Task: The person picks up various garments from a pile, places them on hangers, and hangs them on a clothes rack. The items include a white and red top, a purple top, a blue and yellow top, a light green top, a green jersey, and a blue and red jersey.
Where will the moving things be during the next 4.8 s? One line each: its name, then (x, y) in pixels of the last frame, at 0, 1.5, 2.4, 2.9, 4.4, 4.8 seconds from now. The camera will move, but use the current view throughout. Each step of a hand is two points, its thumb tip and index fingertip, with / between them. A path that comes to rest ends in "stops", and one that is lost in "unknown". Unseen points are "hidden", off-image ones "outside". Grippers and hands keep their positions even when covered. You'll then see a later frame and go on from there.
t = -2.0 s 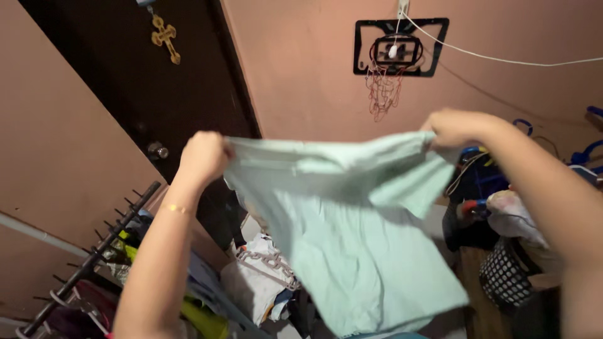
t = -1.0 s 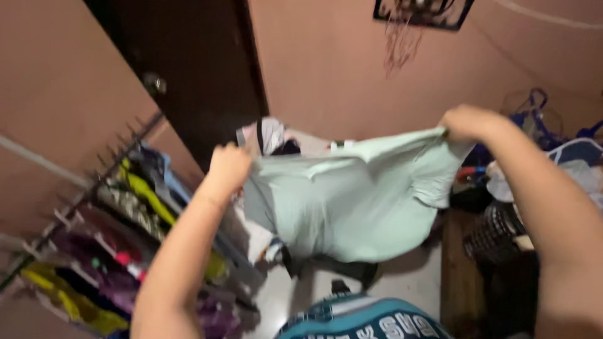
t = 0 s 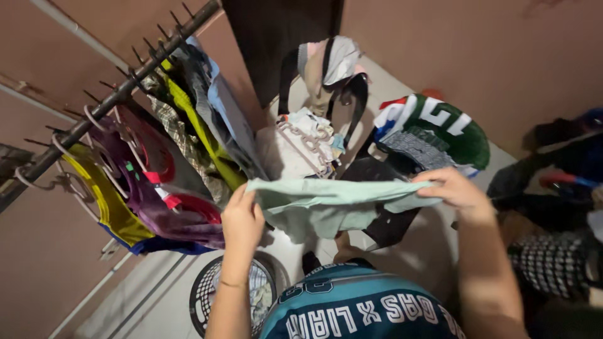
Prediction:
light green T-shirt: (334, 205) (286, 155) (287, 154) (282, 162) (236, 223) (233, 203)
pale pink plastic hanger: (306, 149) (305, 143) (299, 135) (350, 143) (290, 150) (267, 129)
left hand: (255, 205)/(256, 190) (272, 179)/(273, 169) (273, 177)/(273, 165) (264, 181)/(263, 163) (209, 185)/(187, 192) (184, 182)/(163, 198)
right hand: (420, 193)/(413, 185) (314, 157)/(326, 155) (305, 147)/(306, 145) (383, 145)/(380, 138) (330, 139)/(325, 133) (288, 174)/(275, 168)

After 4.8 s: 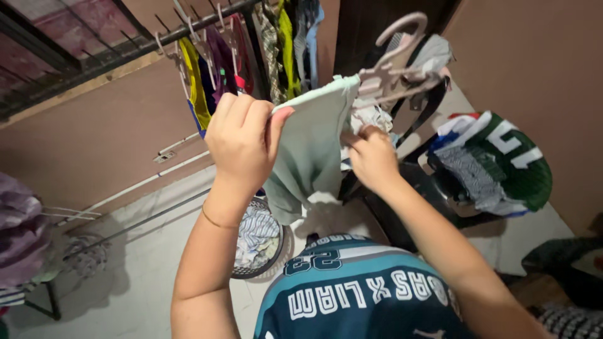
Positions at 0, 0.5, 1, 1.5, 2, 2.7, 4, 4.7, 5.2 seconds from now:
light green T-shirt: (306, 151) (284, 175) (297, 177) (307, 175) (309, 179) (334, 170) (288, 204) (193, 256) (135, 243)
pale pink plastic hanger: (384, 80) (309, 104) (318, 125) (333, 129) (317, 123) (371, 98) (274, 128) (155, 145) (65, 160)
left hand: (291, 108)/(271, 115) (216, 139)/(202, 149) (231, 160)/(215, 165) (257, 158)/(243, 164) (231, 151)/(219, 156) (221, 140)/(216, 119) (186, 183)/(167, 194) (31, 237)/(10, 254) outside
right hand: (353, 147)/(344, 138) (385, 123)/(377, 114) (405, 116)/(379, 103) (388, 134)/(370, 112) (396, 127)/(392, 110) (470, 98)/(476, 98) (389, 89)/(381, 84) (214, 121)/(211, 112) unknown

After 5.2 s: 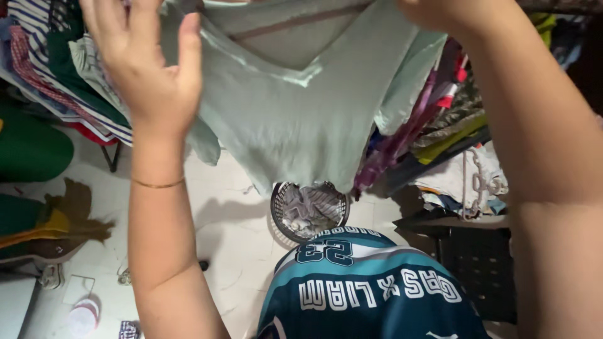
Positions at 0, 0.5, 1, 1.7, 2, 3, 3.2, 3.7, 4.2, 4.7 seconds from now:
light green T-shirt: (319, 113) (277, 85) (278, 68) (348, 28) (367, 33) (398, 29) (400, 49) (427, 77) (547, 101) (547, 101)
pale pink plastic hanger: (312, 14) outside (310, 34) (397, 22) (414, 27) (395, 25) (395, 25) (395, 25) hidden hidden
left hand: (193, 28)/(177, 0) (261, 9)/(270, 8) (320, 49)/(323, 44) (384, 49)/(391, 44) (399, 46)/(405, 43) (392, 102)/(395, 90) (388, 132)/(395, 116) (391, 172)/(388, 164) (476, 212)/(478, 207) (534, 253)/(535, 249)

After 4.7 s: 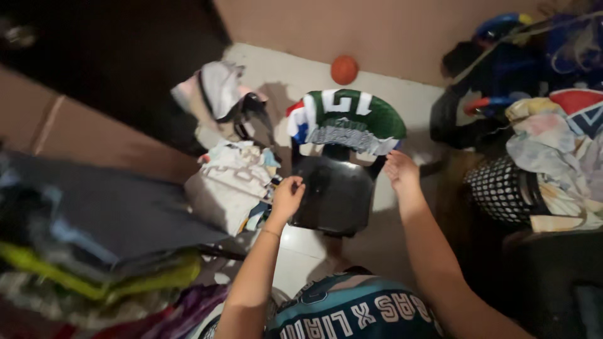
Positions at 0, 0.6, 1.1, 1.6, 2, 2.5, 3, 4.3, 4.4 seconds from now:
green number 12 jersey: (351, 121) (348, 119) (346, 128) (354, 124) (352, 119) (344, 87) (224, 209) outside outside
left hand: (303, 184)/(299, 180) (314, 128)/(303, 124) (302, 134)/(304, 140) (324, 151)/(326, 155) (352, 158)/(343, 131) (298, 101)/(292, 114) outside/(46, 120) outside outside/(143, 326)
right hand: (396, 149)/(392, 147) (368, 142)/(369, 142) (379, 155)/(377, 155) (370, 152)/(369, 151) (381, 118)/(373, 108) (361, 24)/(348, 17) (196, 121)/(183, 93) (216, 190)/(216, 190) (240, 165)/(241, 169)

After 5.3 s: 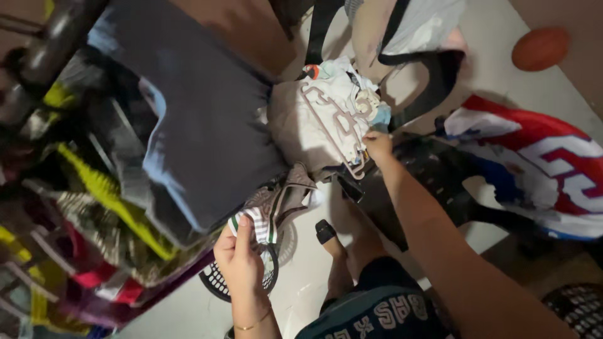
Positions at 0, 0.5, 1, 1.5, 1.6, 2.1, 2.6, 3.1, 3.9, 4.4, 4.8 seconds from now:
green number 12 jersey: (278, 205) (281, 192) (282, 203) (256, 280) (254, 304) outside outside outside outside outside outside
pale pink plastic hanger: (337, 127) (330, 132) (336, 131) (360, 208) (357, 229) (295, 314) outside outside outside outside outside
left hand: (242, 220)/(251, 216) (247, 214)/(256, 208) (259, 219)/(267, 215) (246, 291)/(248, 270) (247, 312)/(249, 289) outside outside outside outside outside outside
right hand: (359, 135)/(362, 133) (347, 142)/(352, 142) (355, 143)/(355, 133) (416, 185)/(417, 178) (407, 205)/(409, 197) (325, 277)/(325, 273) (282, 314)/(279, 314) outside/(260, 322) (323, 332)/(307, 323) (356, 328)/outside (308, 331)/(290, 333)

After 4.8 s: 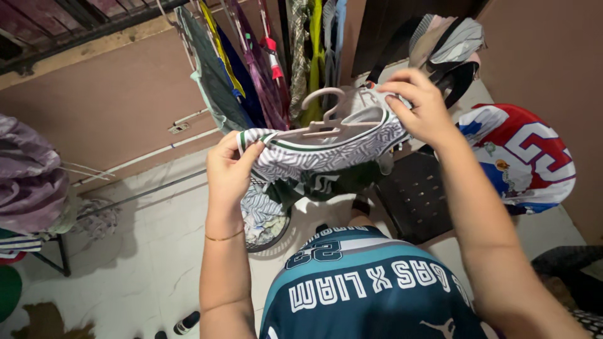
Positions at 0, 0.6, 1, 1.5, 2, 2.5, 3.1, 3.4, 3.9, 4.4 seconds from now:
green number 12 jersey: (320, 165) (296, 169) (298, 155) (321, 127) (306, 101) (312, 115) (283, 124) (265, 112) (229, 111) (146, 131)
pale pink plastic hanger: (325, 127) (309, 128) (275, 96) (283, 53) outside (272, 18) outside outside hidden hidden
left hand: (262, 146)/(262, 140) (232, 142)/(228, 123) (208, 133)/(187, 135) (268, 142)/(256, 142) (210, 135)/(192, 138) (204, 62)/(200, 67) (147, 31)/(121, 43) (154, 134)/(144, 131) (98, 173)/(70, 187) outside
right hand: (396, 104)/(390, 96) (376, 129)/(375, 120) (367, 81)/(366, 76) (382, 34)/(382, 27) outside outside outside outside unknown

